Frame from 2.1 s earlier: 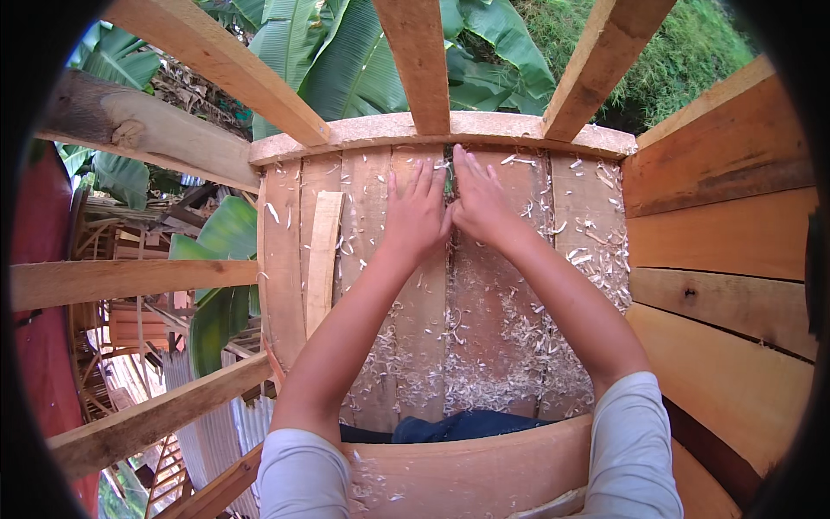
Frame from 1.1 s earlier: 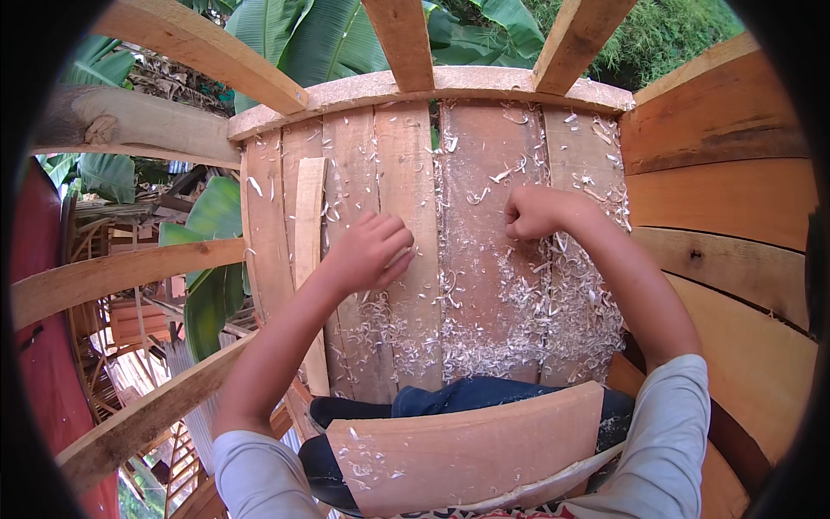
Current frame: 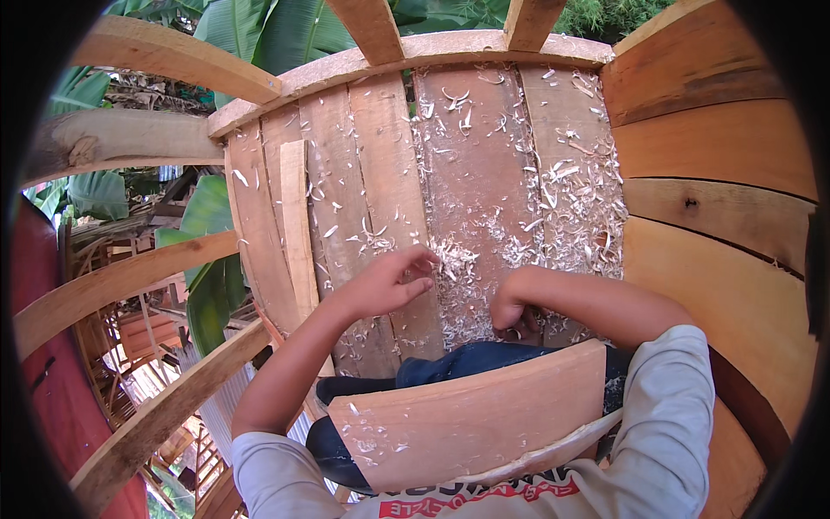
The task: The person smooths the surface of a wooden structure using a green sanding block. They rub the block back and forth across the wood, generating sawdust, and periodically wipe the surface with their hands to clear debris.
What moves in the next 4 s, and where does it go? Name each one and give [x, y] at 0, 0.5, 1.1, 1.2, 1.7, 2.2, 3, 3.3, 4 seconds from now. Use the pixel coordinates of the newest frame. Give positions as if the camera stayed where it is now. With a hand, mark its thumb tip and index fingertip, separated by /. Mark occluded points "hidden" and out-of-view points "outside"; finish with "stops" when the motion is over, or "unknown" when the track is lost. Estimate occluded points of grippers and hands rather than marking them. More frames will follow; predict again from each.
pale curly wood shavings: [453, 259] [432, 212] [433, 196] [437, 197] [405, 111] [392, 96] [410, 107] [438, 105] [438, 99]
left hand: [429, 287]/[436, 276] [425, 349]/[439, 348] [438, 263]/[445, 250] [419, 255]/[428, 258] [399, 174]/[408, 144] [405, 151]/[393, 114] [395, 126]/[397, 84] [413, 131]/[417, 97] [427, 131]/[417, 99]
right hand: [504, 333]/[508, 339] [498, 312]/[499, 317] [453, 243]/[454, 236] [460, 249]/[461, 247] [431, 161]/[429, 156] [425, 152]/[415, 106] [441, 123]/[419, 62] [485, 136]/[478, 86] [480, 155]/[488, 112]

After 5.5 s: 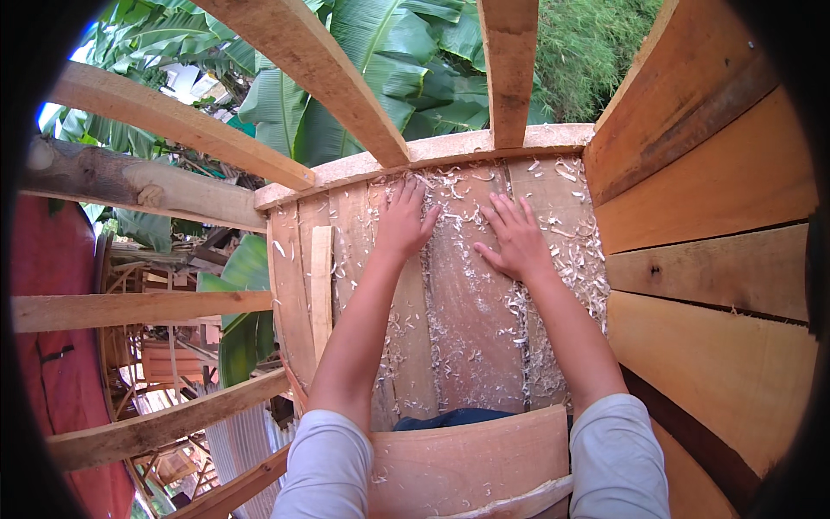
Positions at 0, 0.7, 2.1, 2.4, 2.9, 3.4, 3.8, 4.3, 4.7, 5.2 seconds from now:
pale curly wood shavings: [444, 192] [435, 196] [449, 197] [450, 198] [438, 209] [447, 200] [444, 206] [441, 209] [439, 210] [447, 209]
left hand: [433, 206]/[418, 181] [423, 219]/[383, 193] [456, 208]/[420, 174] [450, 205]/[417, 177] [432, 229]/[409, 198] [432, 204]/[411, 185] [417, 210]/[400, 207] [437, 240]/[410, 201] [411, 212]/[376, 183] [438, 215]/[413, 180]

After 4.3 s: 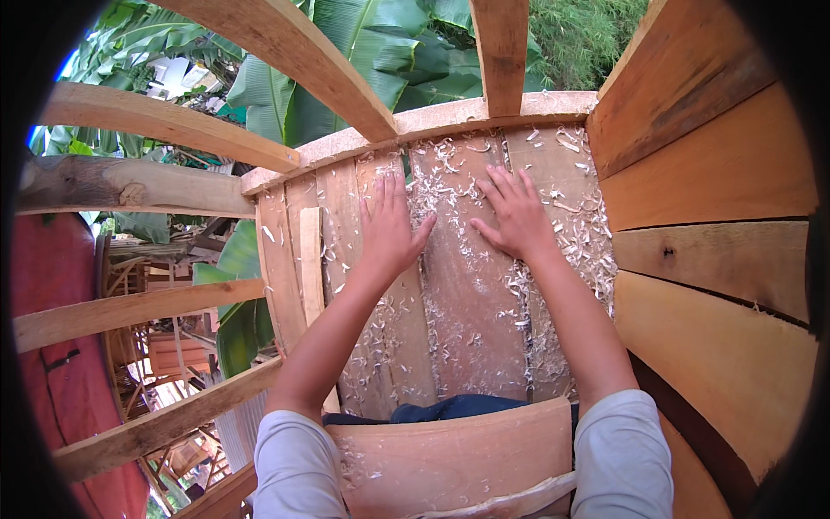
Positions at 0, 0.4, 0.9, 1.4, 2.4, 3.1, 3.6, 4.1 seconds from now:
pale curly wood shavings: [434, 184] [432, 186] [441, 184] [439, 187] [410, 168] [409, 175] [408, 171] [415, 180]
left hand: [430, 218]/[400, 178] [402, 188]/[364, 161] [431, 191]/[403, 155] [433, 235]/[417, 186] [414, 222]/[381, 177] [417, 222]/[393, 177] [416, 221]/[376, 176] [417, 220]/[380, 177]

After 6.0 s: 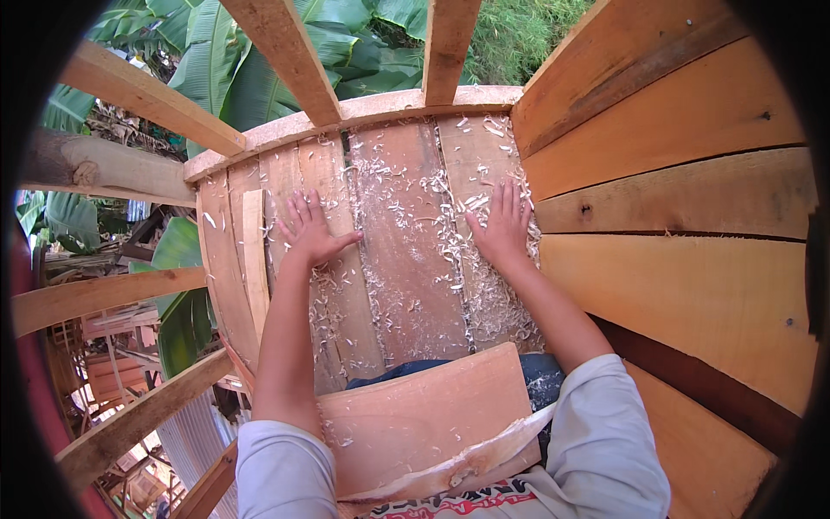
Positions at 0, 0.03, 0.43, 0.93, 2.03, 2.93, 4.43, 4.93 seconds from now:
pale curly wood shavings: [486, 214] [476, 217] [440, 232] [439, 217] [437, 203] [392, 200] [385, 196] [404, 200]
right hand: [464, 215]/[495, 186] [455, 219]/[483, 187] [457, 258]/[470, 257] [500, 333]/[507, 331] [496, 323]/[498, 317] [397, 205]/[401, 178] [416, 201]/[412, 166] [465, 207]/[469, 171]

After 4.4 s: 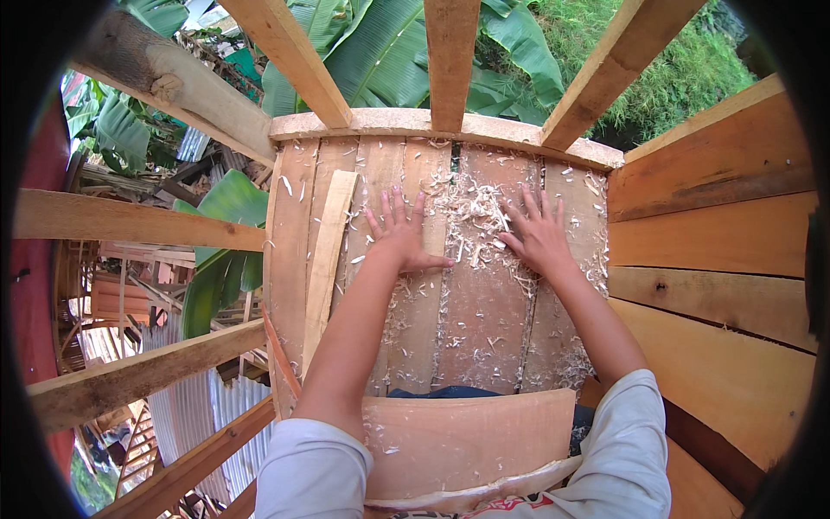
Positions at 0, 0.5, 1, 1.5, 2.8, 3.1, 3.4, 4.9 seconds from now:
pale curly wood shavings: [473, 218] [493, 228] [498, 226] [504, 234] [500, 231] [502, 235] [502, 235] [490, 232]
left hand: [450, 269]/[416, 192] [469, 252]/[460, 198] [491, 216]/[464, 171] [504, 198]/[480, 148] [495, 188]/[467, 149] [514, 195]/[497, 151] [495, 180]/[460, 146] [451, 232]/[455, 219]
right hand: [501, 232]/[506, 196] [544, 251]/[557, 218] [544, 249]/[556, 219] unknown

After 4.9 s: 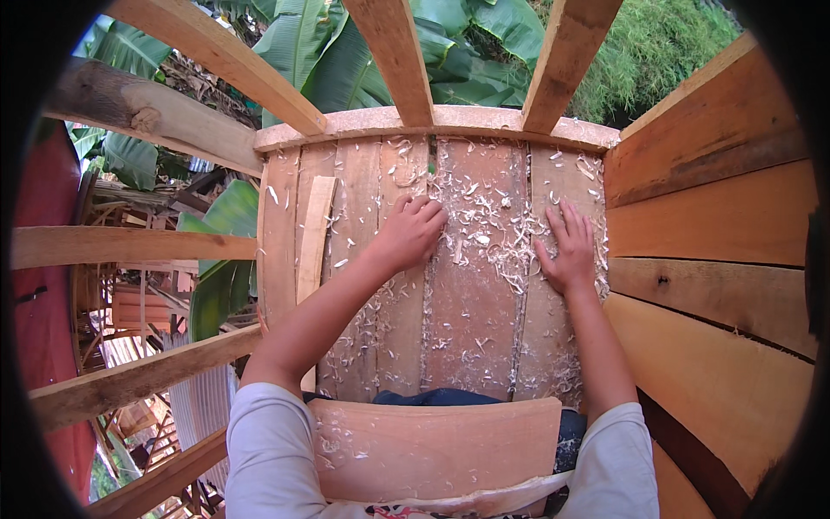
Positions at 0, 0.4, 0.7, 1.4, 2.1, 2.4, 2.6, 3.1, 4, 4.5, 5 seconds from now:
pale curly wood shavings: [477, 227] [476, 224] [480, 225] [487, 219] [473, 200] [446, 181] [452, 173] [453, 178] [443, 179] [438, 176] [444, 166]
left hand: [436, 230]/[440, 216] [442, 233]/[437, 202] [446, 191]/[433, 165] [497, 288]/[517, 252] [471, 203]/[460, 161] [427, 170]/[392, 140] [449, 187]/[420, 147] [442, 189]/[417, 146] [432, 189]/[430, 156] [436, 192]/[424, 155] [436, 195]/[431, 167]

